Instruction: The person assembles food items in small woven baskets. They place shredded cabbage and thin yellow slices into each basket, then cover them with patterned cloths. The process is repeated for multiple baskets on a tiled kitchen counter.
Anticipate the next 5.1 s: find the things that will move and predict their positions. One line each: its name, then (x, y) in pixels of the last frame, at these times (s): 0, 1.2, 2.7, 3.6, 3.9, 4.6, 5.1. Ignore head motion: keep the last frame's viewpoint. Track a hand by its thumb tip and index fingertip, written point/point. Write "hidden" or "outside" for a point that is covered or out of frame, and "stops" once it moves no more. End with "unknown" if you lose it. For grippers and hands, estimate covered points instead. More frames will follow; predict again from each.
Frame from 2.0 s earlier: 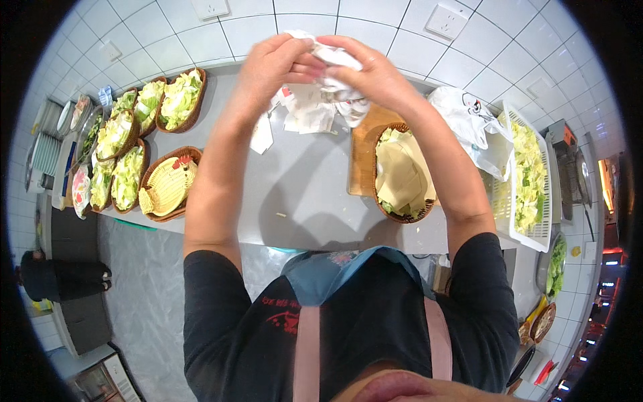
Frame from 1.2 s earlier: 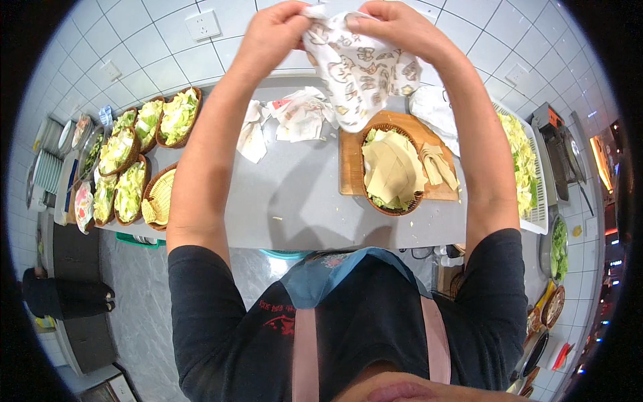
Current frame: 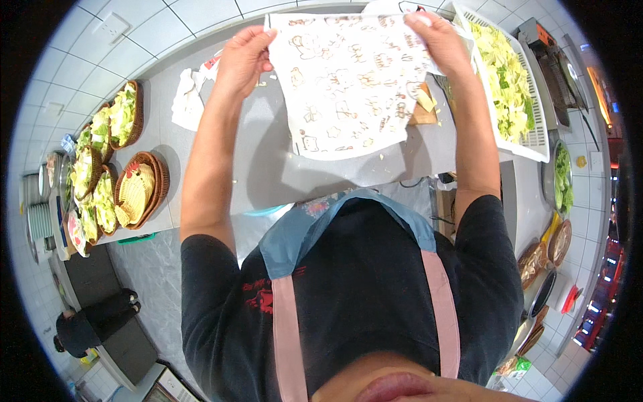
white cloth with brown cartoon pattern: (347, 82) (254, 132) (178, 87) stops
wicker basket of cabbage topped with yellow slices: hidden (260, 155) (181, 110) (179, 104) stops
wicker basket with noodles and mushrooms: (532, 263) (532, 263) (532, 263) (544, 257) (531, 272) (557, 202) (430, 111)
thin yellow tofu slices: (426, 97) (426, 97) (426, 97) (426, 97) (426, 97) (393, 87) (351, 42)
left hand: (272, 31)/(276, 34) (245, 182)/(235, 155) (165, 132)/(161, 135) (266, 70)/(265, 72) (295, 75)/(295, 73) (384, 91)/(387, 78) (355, 42)/(346, 18)
right hand: (409, 19)/(401, 19) (299, 112)/(294, 118) (300, 76)/(291, 60) (536, 255)/(544, 261) (515, 289)/(509, 283) (541, 250)/(537, 247) (448, 157)/(444, 153)

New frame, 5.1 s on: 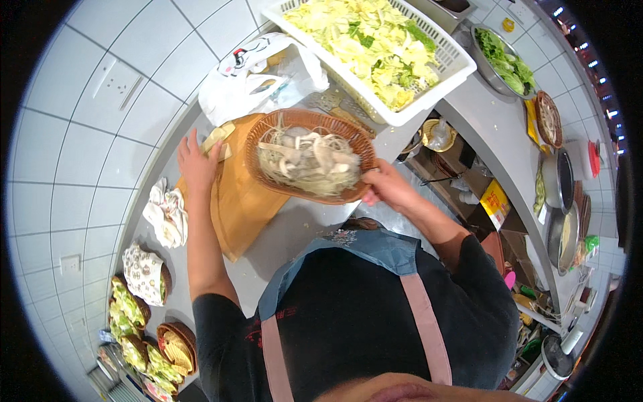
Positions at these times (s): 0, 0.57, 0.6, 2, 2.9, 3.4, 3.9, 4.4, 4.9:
wicker basket with noodles and mushrooms: (309, 157) (274, 158) (274, 157) (280, 149) (280, 152) (278, 150) (277, 153) (280, 154) (270, 160)
handful of chopped cabbage: hidden (415, 49) (415, 50) (294, 112) (273, 146) (273, 146) (273, 146) hidden hidden
handful of chopped cabbage: hidden hidden hidden hidden (372, 107) (380, 86) (338, 91) (280, 159) (267, 164)
left hand: (215, 142)/(194, 128) (235, 174)/(228, 164) (236, 174)/(229, 165) (232, 149)/(216, 141) (250, 148)/(233, 138) (235, 149)/(224, 138) (216, 153)/(216, 138) (249, 141)/(229, 132) (237, 153)/(216, 142)
right hand: (363, 174)/(361, 167) (399, 40)/(405, 30) (405, 36)/(415, 26) (301, 121)/(290, 94) (357, 113)/(362, 90) (371, 74)/(368, 68) (332, 81)/(314, 64) (274, 165)/(244, 126) (244, 144)/(235, 131)

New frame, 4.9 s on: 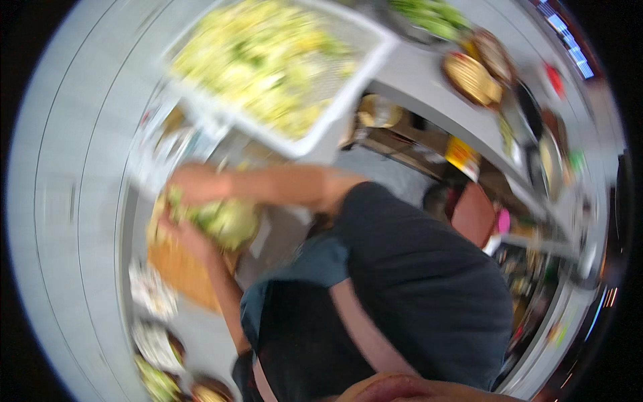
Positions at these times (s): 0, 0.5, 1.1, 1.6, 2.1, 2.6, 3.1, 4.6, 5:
wicker basket with noodles and mushrooms: (214, 211) (224, 195) (216, 205) (212, 211) (215, 217) (211, 212) stops
handful of chopped cabbage: hidden hidden hidden hidden hidden (322, 43) (193, 190) (192, 204) (197, 207)
left hand: (181, 215)/(161, 210) (176, 196)/(159, 188) (180, 198)/(173, 183) (184, 217)/(167, 199) (197, 227)/(173, 228) (179, 249)/(171, 239) (193, 215)/(172, 210) (198, 205)/(171, 202) (193, 238)/(181, 234)
right hand: (186, 202)/(175, 191) (213, 156)/(206, 144) (174, 176)/(164, 145) (317, 73)/(321, 57) (290, 81)/(285, 76) (332, 60)/(322, 51) (214, 193)/(197, 178) (201, 206)/(187, 192) (229, 195)/(214, 194)

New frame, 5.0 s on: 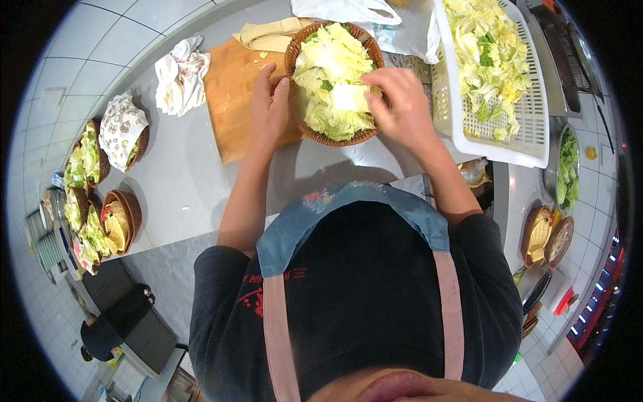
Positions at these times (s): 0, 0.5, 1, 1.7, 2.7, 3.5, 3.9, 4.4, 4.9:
small yellow cabbage leaves: hidden hidden hidden hidden hidden hidden (488, 99) (508, 107) (340, 92)
left hand: (283, 81)/(272, 65) (313, 106)/(326, 89) (312, 85)/(300, 71) (309, 45)/(310, 36) (336, 49)/(324, 34) (309, 50)/(305, 30) (252, 47)/(258, 30) (263, 75)/(253, 52) (355, 125)/(325, 57)
right hand: (375, 93)/(367, 78) (365, 105)/(361, 94) (372, 76)/(380, 71) (328, 75)/(341, 48) (342, 53)/(354, 37) (455, 37)/(464, 19) (481, 109)/(488, 87) (503, 101)/(504, 98) (349, 100)/(339, 69)

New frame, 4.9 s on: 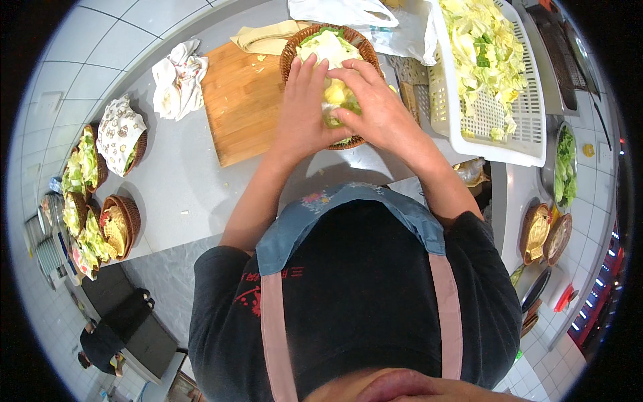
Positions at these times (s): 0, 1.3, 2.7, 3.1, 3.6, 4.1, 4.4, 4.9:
left hand: (353, 127)/(322, 60) (334, 112)/(330, 102) (314, 96)/(323, 81) (318, 107)/(328, 89) (318, 100)/(310, 63) (293, 78)/(285, 52) (332, 86)/(310, 53) (325, 79)/(314, 52)
right hand: (347, 103)/(337, 72) (362, 115)/(359, 96) (361, 89)/(355, 76) (364, 100)/(352, 88) (376, 135)/(376, 111) (361, 103)/(365, 87) (345, 108)/(350, 95) (328, 68)/(336, 44)

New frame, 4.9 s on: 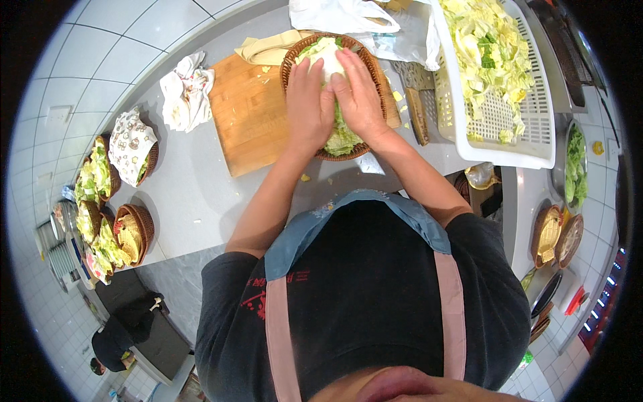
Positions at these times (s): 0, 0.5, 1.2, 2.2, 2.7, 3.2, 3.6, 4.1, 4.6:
pale cabbage piece: hidden hidden hidden (493, 69) (345, 46) hidden hidden hidden hidden
left hand: (331, 89)/(318, 63) (274, 94)/(252, 67) (324, 188)/(328, 175) (283, 82)/(284, 73) (332, 44)/(330, 37) (290, 59)/(285, 51) (326, 87)/(306, 57) (273, 88)/(263, 64) (247, 98)/(252, 80)
right hand: (332, 78)/(339, 53) (375, 66)/(380, 36) (530, 93)/(527, 85) (493, 79)/(490, 77) (363, 60)/(354, 46) (367, 81)/(354, 65) (354, 70)/(343, 58) (459, 65)/(460, 56) (475, 105)/(477, 104)

